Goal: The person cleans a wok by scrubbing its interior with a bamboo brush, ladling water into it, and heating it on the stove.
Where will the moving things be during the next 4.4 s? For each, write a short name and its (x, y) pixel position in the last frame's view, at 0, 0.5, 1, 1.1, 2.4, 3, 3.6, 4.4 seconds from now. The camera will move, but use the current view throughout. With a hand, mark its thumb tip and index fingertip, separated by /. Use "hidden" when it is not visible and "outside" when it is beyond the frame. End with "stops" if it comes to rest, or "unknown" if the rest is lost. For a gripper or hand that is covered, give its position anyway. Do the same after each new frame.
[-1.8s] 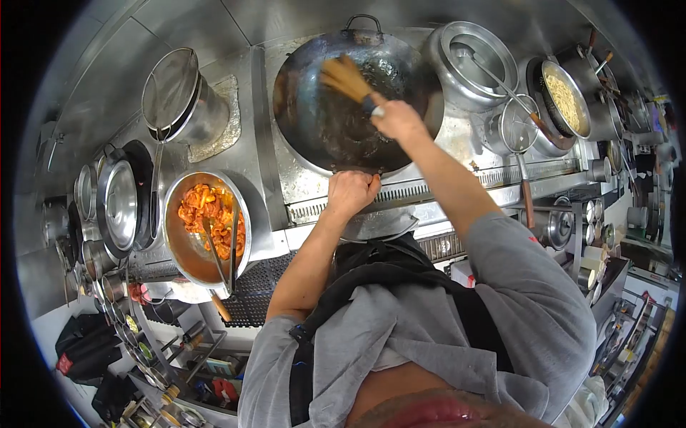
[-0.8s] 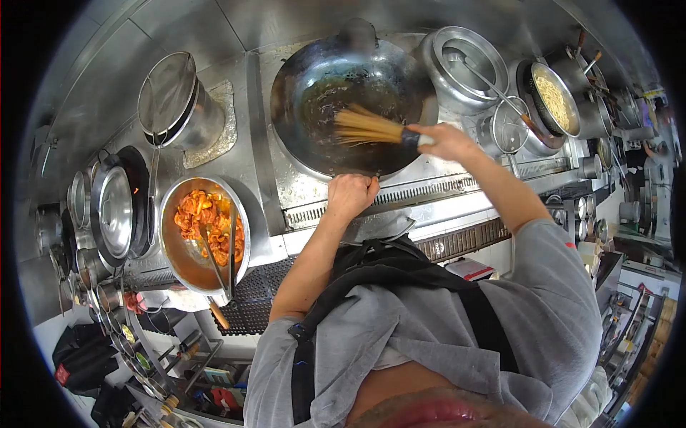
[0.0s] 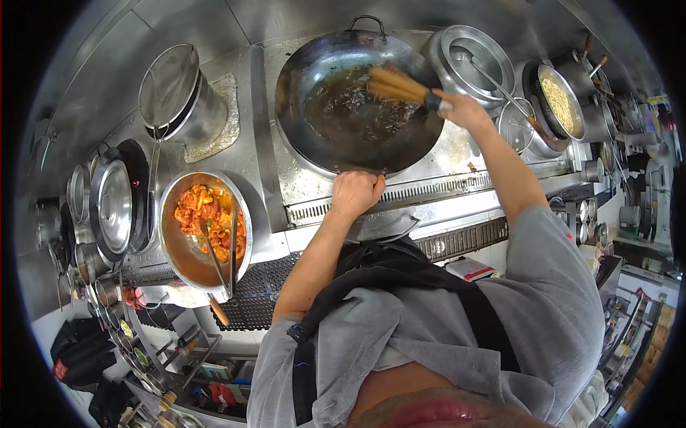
bamboo wok brush: (408, 90) (381, 131) (340, 105) (349, 118) (417, 74) (397, 81) (392, 75) (347, 99)
right hand: (436, 114)/(428, 90) (421, 154)/(409, 130) (370, 133)/(363, 108) (386, 142)/(377, 117) (441, 102)/(441, 79) (422, 108)/(416, 87) (416, 105)/(414, 83) (374, 125)/(371, 104)

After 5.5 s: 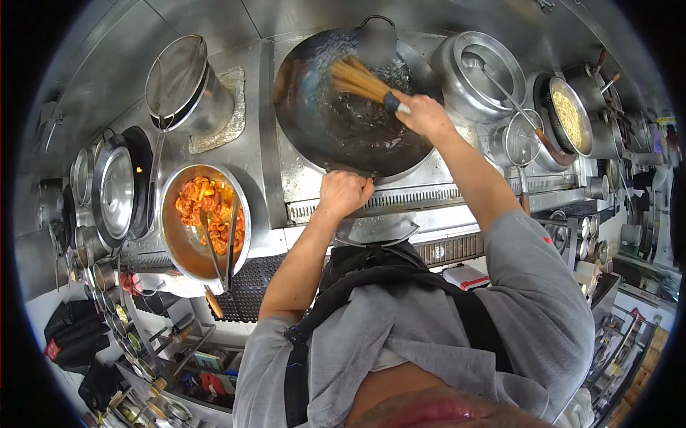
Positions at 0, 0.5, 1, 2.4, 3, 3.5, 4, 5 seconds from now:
large black wok: (358, 104) (354, 103) (356, 104) (357, 105) (356, 107) (359, 108) (377, 115) (448, 172)
bamboo wok brush: (370, 86) (380, 88) (387, 96) (406, 98) (374, 72) (384, 70) (454, 136) (494, 205)
left hand: (370, 182)/(358, 192) (369, 180)/(359, 190) (369, 182)/(358, 191) (369, 181)/(358, 191) (370, 182)/(358, 193) (370, 183)/(358, 194) (377, 181)/(363, 192) (424, 231)/(407, 240)
right hand: (403, 113)/(398, 90) (415, 111)/(406, 87) (423, 123)/(412, 99) (436, 119)/(424, 96) (405, 101)/(397, 79) (409, 100)/(408, 78) (486, 161)/(478, 136) (504, 238)/(507, 215)

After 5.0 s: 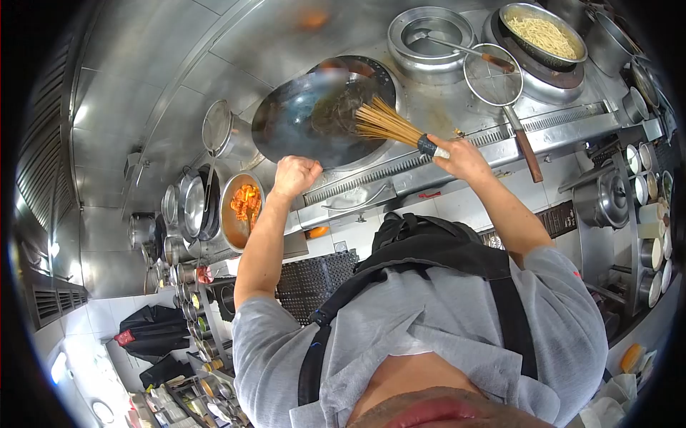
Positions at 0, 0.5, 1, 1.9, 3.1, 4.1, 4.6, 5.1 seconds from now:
large black wok: (318, 118) (322, 100) (332, 88) (340, 123) (331, 105) stops
bamboo wok brush: (399, 129) (398, 137) (397, 132) (434, 135) (424, 127) (426, 135) stops
left hand: (318, 162)/(311, 173) (315, 136)/(306, 144) (314, 122)/(306, 126) (338, 178)/(334, 188) (333, 144)/(333, 147) (392, 271)/(393, 276) (450, 342)/(455, 340) (413, 357)/(421, 357)
right hand: (437, 161)/(431, 137) (433, 171)/(428, 148) (429, 153)/(424, 136) (449, 168)/(452, 142) (436, 160)/(440, 134) (375, 200)/(370, 200) (372, 261)/(368, 261) (386, 263)/(382, 261)

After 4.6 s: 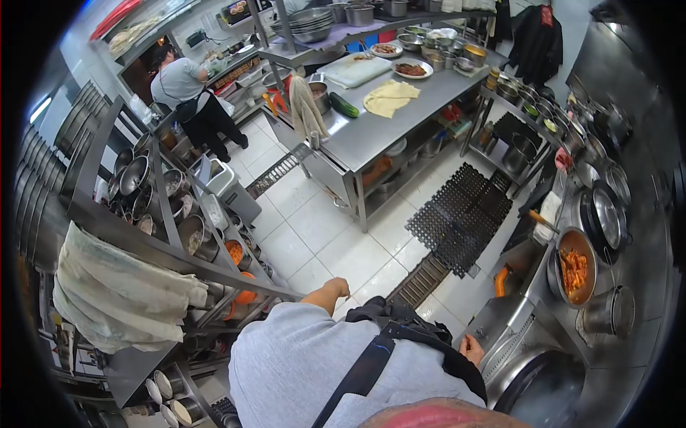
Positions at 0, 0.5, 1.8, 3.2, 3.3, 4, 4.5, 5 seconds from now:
left hand: (346, 293)/(341, 294) (367, 258)/(359, 262) (441, 334)/(437, 330) (516, 401)/(520, 396) (519, 401)/(521, 396) (525, 397)/(525, 392) stops
right hand: (465, 340)/(467, 335) (451, 342)/(455, 338) outside outside outside outside outside outside

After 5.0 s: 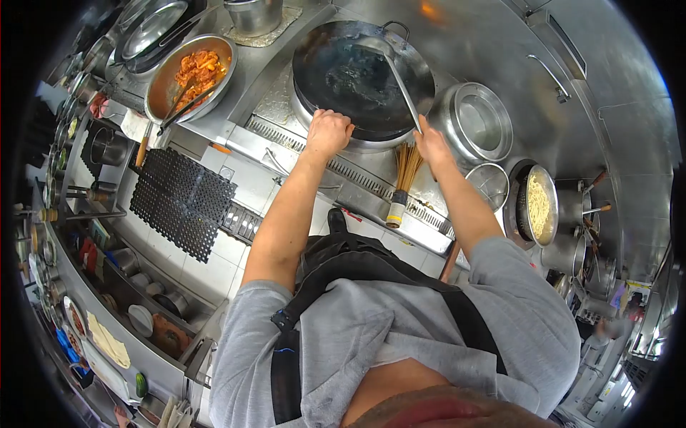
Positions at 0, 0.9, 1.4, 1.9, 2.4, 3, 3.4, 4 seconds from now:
long metal ladle with wooden handle: (405, 94) (409, 117) (411, 114) (417, 94) (415, 104) (417, 101) (422, 115) (488, 168)
right hand: (416, 137)/(422, 119) (418, 160)/(423, 143) (422, 159)/(427, 144) (427, 135)/(429, 120) (422, 142)/(427, 127) (430, 144)/(432, 132) (437, 158)/(440, 144) (491, 201)/(496, 191)

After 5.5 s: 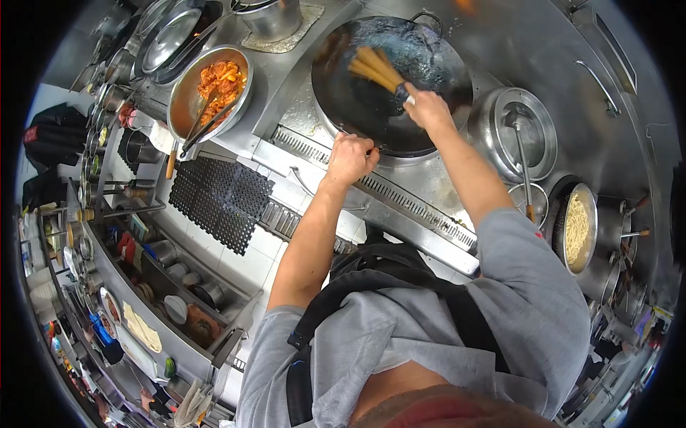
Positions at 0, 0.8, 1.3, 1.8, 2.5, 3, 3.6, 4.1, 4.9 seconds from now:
large black wok: (391, 87) (396, 83) (399, 83) (401, 83) (401, 83) (399, 84) (399, 86) (396, 83) (407, 85)
bamboo wok brush: (384, 75) (431, 96) (389, 110) (364, 79) (373, 100) (382, 70) (464, 84) (389, 95) (482, 107)
right hand: (407, 104)/(408, 85) (464, 110)/(455, 94) (426, 132)/(418, 112) (395, 106)/(392, 84) (407, 127)/(401, 106) (406, 95)/(405, 82) (503, 112)/(498, 92) (421, 120)/(415, 101) (510, 136)/(510, 116)

